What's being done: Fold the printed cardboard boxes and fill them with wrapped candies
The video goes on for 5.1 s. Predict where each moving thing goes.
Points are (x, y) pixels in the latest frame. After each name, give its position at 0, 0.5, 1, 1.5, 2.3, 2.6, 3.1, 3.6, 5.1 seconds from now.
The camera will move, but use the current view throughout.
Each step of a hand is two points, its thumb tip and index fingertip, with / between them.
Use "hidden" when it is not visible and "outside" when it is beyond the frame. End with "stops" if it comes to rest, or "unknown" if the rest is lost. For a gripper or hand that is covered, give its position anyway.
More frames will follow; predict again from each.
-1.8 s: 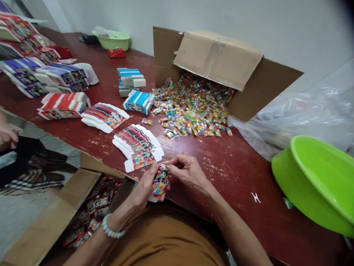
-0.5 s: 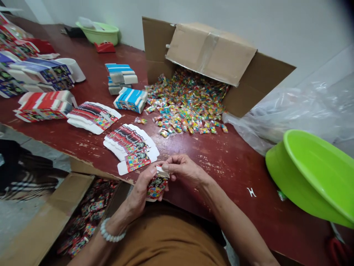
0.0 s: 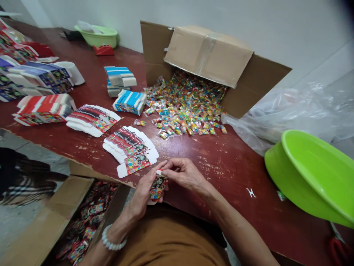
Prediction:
colorful printed candy box: (158, 188) (155, 189) (141, 220) (137, 201) (141, 201) (142, 200) (142, 203) hidden hidden
colorful printed candy box: (137, 163) (137, 163) (137, 163) (137, 163) (137, 163) (137, 163) (137, 163) (137, 163) (138, 189)
yellow wrapped candy: hidden hidden (167, 141) (152, 181) hidden hidden hidden hidden hidden
left hand: (156, 169)/(165, 163) (153, 168)/(158, 161) (140, 207)/(139, 199) (144, 203)/(146, 193) (144, 181)/(149, 171) (143, 174)/(154, 169) (142, 173)/(158, 173) (94, 199)/(91, 192) (150, 195)/(151, 197)
right hand: (160, 173)/(162, 177) (160, 165)/(154, 168) (171, 144)/(167, 144) (157, 176)/(155, 171) (143, 188)/(145, 186) (145, 186)/(148, 188) (146, 186)/(145, 192) (145, 173)/(143, 164) (138, 186)/(135, 171)

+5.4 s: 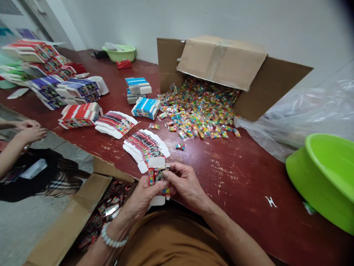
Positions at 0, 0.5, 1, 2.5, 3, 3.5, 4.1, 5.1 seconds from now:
colorful printed candy box: (159, 181) (166, 186) (163, 189) (141, 225) (156, 191) (161, 187) (160, 185) (158, 190)
blue and red wrapped candy: (180, 146) (180, 146) (180, 146) (176, 160) hidden hidden hidden hidden
left hand: (170, 181)/(170, 182) (165, 179)/(160, 170) (165, 174)/(162, 170) (146, 226)/(149, 218) (161, 196)/(163, 177) (166, 188)/(166, 170) (164, 169)/(164, 162) (162, 167)/(168, 164)
right hand: (162, 173)/(161, 173) (168, 169)/(169, 170) (169, 172)/(170, 174) (174, 159)/(177, 161) (161, 179)/(160, 178) (162, 170)/(161, 176) (163, 175)/(166, 174) (160, 185)/(158, 182)

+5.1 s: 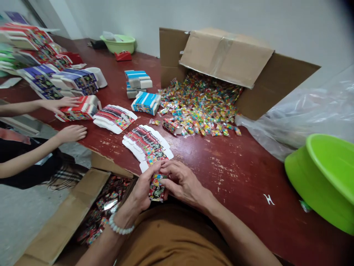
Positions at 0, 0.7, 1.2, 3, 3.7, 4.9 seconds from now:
colorful printed candy box: (171, 127) (171, 127) (179, 174) (170, 180) (168, 182) hidden
left hand: (162, 164)/(168, 161) (127, 172)/(122, 158) (184, 178)/(181, 177) unknown
right hand: (160, 182)/(158, 179) (180, 129)/(179, 131) (182, 150)/(178, 150) (172, 166)/(171, 165) (172, 167)/(172, 159) (164, 159)/(169, 151)

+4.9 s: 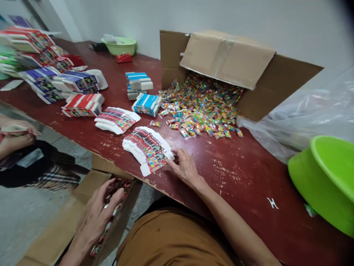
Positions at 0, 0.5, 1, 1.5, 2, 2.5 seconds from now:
colorful printed candy box: (157, 162) (160, 168) (157, 191) (157, 202) (160, 184) (155, 178)
left hand: (127, 184)/(124, 176) (154, 175)/(146, 161) (172, 206)/(172, 202) (173, 224)/(169, 214) (180, 202)/(175, 197) (163, 180)/(155, 173)
right hand: (166, 161)/(171, 153) (170, 158)/(173, 159) (165, 183)/(167, 177) (170, 199)/(165, 190) (169, 184)/(167, 164) (158, 168)/(157, 165)

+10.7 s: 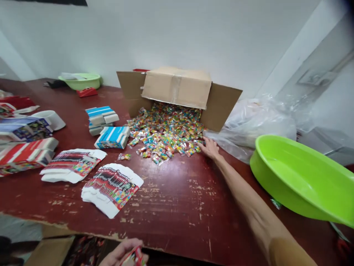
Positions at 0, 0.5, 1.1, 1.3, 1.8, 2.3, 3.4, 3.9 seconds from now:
colorful printed candy box: hidden (131, 258) (137, 254) (142, 252) (135, 260) (136, 261) hidden hidden
yellow wrapped candy: hidden (186, 159) (193, 171) (185, 175) (146, 205) hidden hidden hidden
right hand: (197, 143)/(200, 138) (187, 154)/(184, 154) (192, 169)/(196, 167) (185, 174)/(187, 174) (149, 213)/(148, 208) (140, 234)/(134, 232) (135, 196)/(138, 184) (141, 183)/(145, 184)

